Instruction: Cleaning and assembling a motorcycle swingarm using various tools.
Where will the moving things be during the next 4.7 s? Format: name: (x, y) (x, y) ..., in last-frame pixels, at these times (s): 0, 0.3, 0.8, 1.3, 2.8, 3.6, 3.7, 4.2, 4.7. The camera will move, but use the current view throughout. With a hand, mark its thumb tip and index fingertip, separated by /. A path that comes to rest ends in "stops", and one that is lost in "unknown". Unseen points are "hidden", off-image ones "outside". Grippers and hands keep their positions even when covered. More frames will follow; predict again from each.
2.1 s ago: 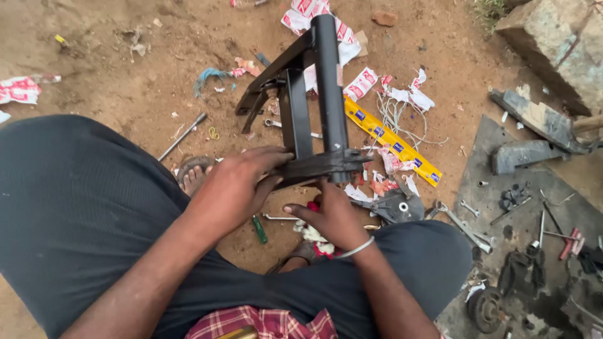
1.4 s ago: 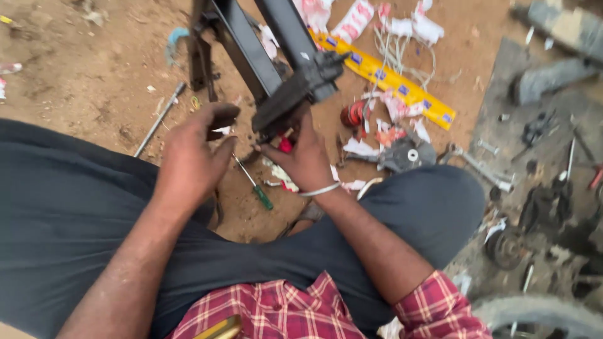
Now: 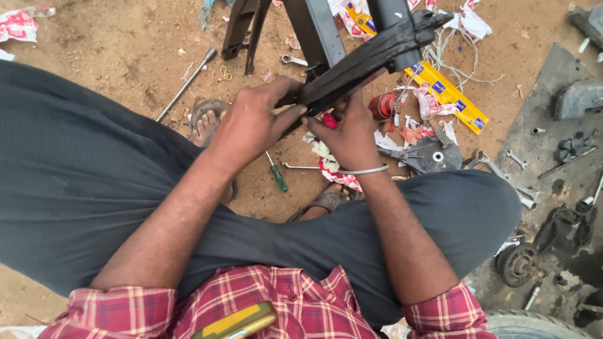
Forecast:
black motorcycle swingarm: (325, 42) (321, 39) (329, 32) (390, 56) (428, 50) (428, 42) (397, 43) (280, 10) (259, 7)
red and white cleaning rag: (325, 141) (332, 151) (362, 141) (392, 117) (385, 157) (335, 139) (321, 124) (268, 110) (266, 97)
left hand: (300, 111)/(299, 89) (276, 103)/(294, 90) (299, 94)/(305, 104) (332, 115)/(327, 87) (348, 91)/(367, 14) (328, 78)/outside (348, 111)/outside (294, 50)/outside (290, 65)/(264, 28)
right hand: (306, 119)/(335, 82) (316, 132)/(341, 88) (346, 114)/(363, 65) (434, 59)/(418, 65) (392, 117)/(414, 99) (357, 79)/(335, 74) (345, 64)/(318, 56) (287, 52)/(265, 43) (269, 50)/(266, 43)

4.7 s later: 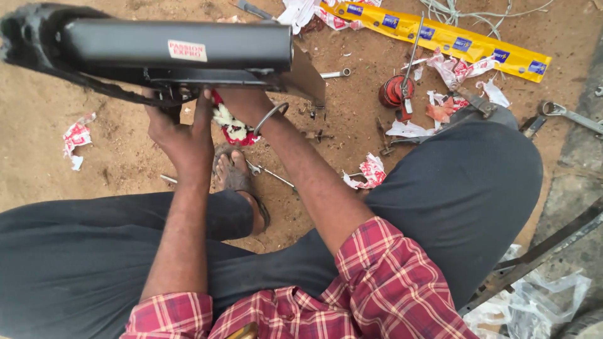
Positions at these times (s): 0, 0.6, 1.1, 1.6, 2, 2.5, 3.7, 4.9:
black motorcycle swingarm: (170, 58) (186, 47) (179, 80) (179, 100) (191, 100) (193, 103) (173, 83) (198, 126)
red and white cleaning rag: (233, 124) (238, 133) (231, 130) (227, 139) (231, 141) (235, 145) (235, 132) hidden
left hand: (207, 94)/(163, 77) (204, 91)/(168, 67) (196, 102)/(148, 76) (171, 129)/(145, 97) (174, 118)/(167, 101) (201, 114)/(174, 99) (193, 103)/(158, 66) (163, 149)/(166, 89)
right hand: (213, 84)/(210, 79) (215, 86)/(212, 84) (203, 90)/(202, 77) (178, 95)/(170, 67) (191, 94)/(182, 67) (198, 92)/(184, 69) (217, 89)/(216, 79) (193, 124)/(189, 89)

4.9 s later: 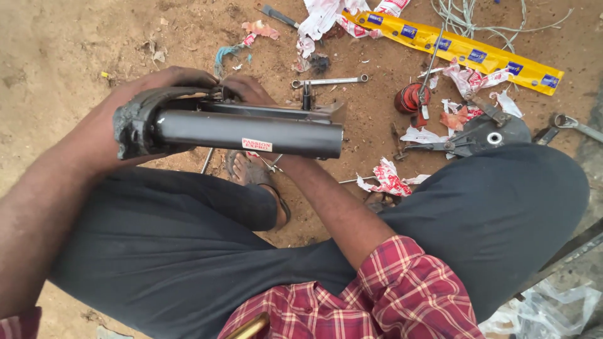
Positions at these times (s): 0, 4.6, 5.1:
black motorcycle swingarm: (231, 124) (264, 60) (268, 18)
red and white cleaning rag: hidden (300, 78) (363, 73)
right hand: (223, 121)/(222, 85) (277, 34)/(280, 8) (336, 10)/outside

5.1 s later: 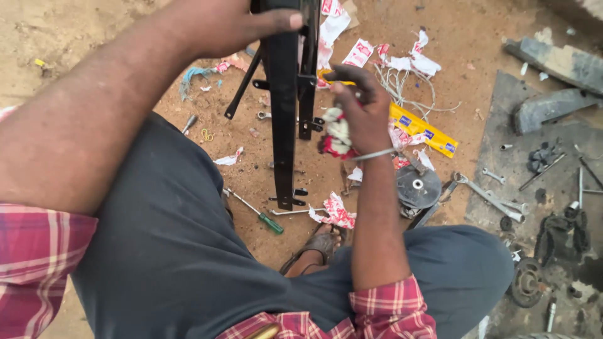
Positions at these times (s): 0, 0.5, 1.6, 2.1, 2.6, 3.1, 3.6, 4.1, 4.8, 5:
black motorcycle swingarm: (287, 80) (339, 74) (324, 100) (258, 60) (197, 23) outside (187, 14) (175, 20) (158, 8) (154, 5)
red and white cleaning rag: (336, 134) (364, 148) (344, 145) (333, 164) (314, 173) stops
long steel spanner: (292, 212) (292, 212) (292, 212) (292, 212) (286, 210) (303, 158) outside hidden outside outside
left hand: (293, 23)/(281, 12) (341, 69)/(323, 29) (323, 56)/(334, 49) unknown
right hand: (332, 88)/(335, 69) (376, 89)/(382, 69) (317, 153)/(349, 107) (340, 135)/(346, 129) (304, 206)/(305, 206) (335, 77)/(337, 65) outside outside outside outside

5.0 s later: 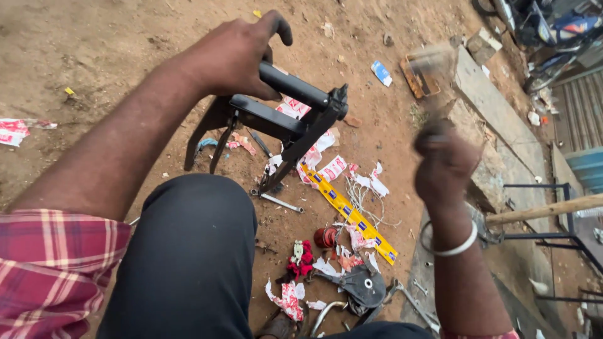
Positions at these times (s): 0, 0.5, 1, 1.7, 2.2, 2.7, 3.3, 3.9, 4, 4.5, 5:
black motorcycle swingarm: (273, 121) (280, 121) (305, 129) (304, 128) (308, 129) (307, 125) (321, 126) (316, 135) (297, 111) (266, 117) (263, 130)
long steel spanner: (433, 94) (551, 119) (511, 93) (365, 114) (368, 117) (473, 112) (431, 161) (498, 226) (495, 216) (367, 237) (274, 227)
left hand: (272, 100)/(281, 38) (281, 99)/(290, 46) (290, 110)/(293, 62) (287, 110)/(294, 59) (288, 109)/(295, 59) (288, 108)/(293, 58) (298, 114)/(308, 59) (301, 119)/(314, 85) (288, 120)/(303, 92) (255, 94)/(262, 66) unknown
right hand: (421, 136)/(411, 149) (562, 137)/(496, 134) (487, 142)/(453, 156) (397, 146)/(381, 160) (380, 154)/(373, 174) (458, 153)/(435, 173) (398, 200)/(398, 203) (479, 258)/(451, 265) (468, 249)/(447, 258) (358, 257)/(349, 274) (265, 243)/(264, 250)

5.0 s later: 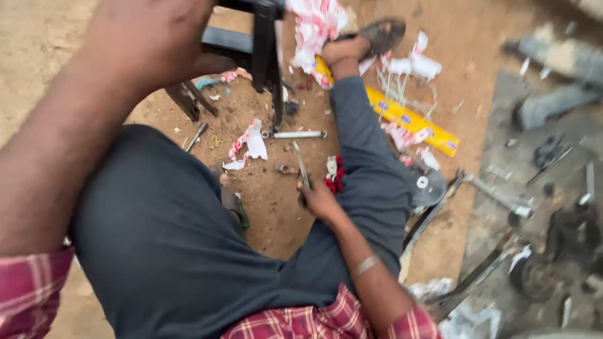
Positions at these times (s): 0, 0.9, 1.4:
black motorcycle swingarm: (223, 73) (220, 106) (233, 97)
long steel spanner: (301, 168) (317, 166) (317, 166)
right hand: (299, 184)/(301, 190) (245, 155)/(252, 146) (243, 140)/(249, 135)

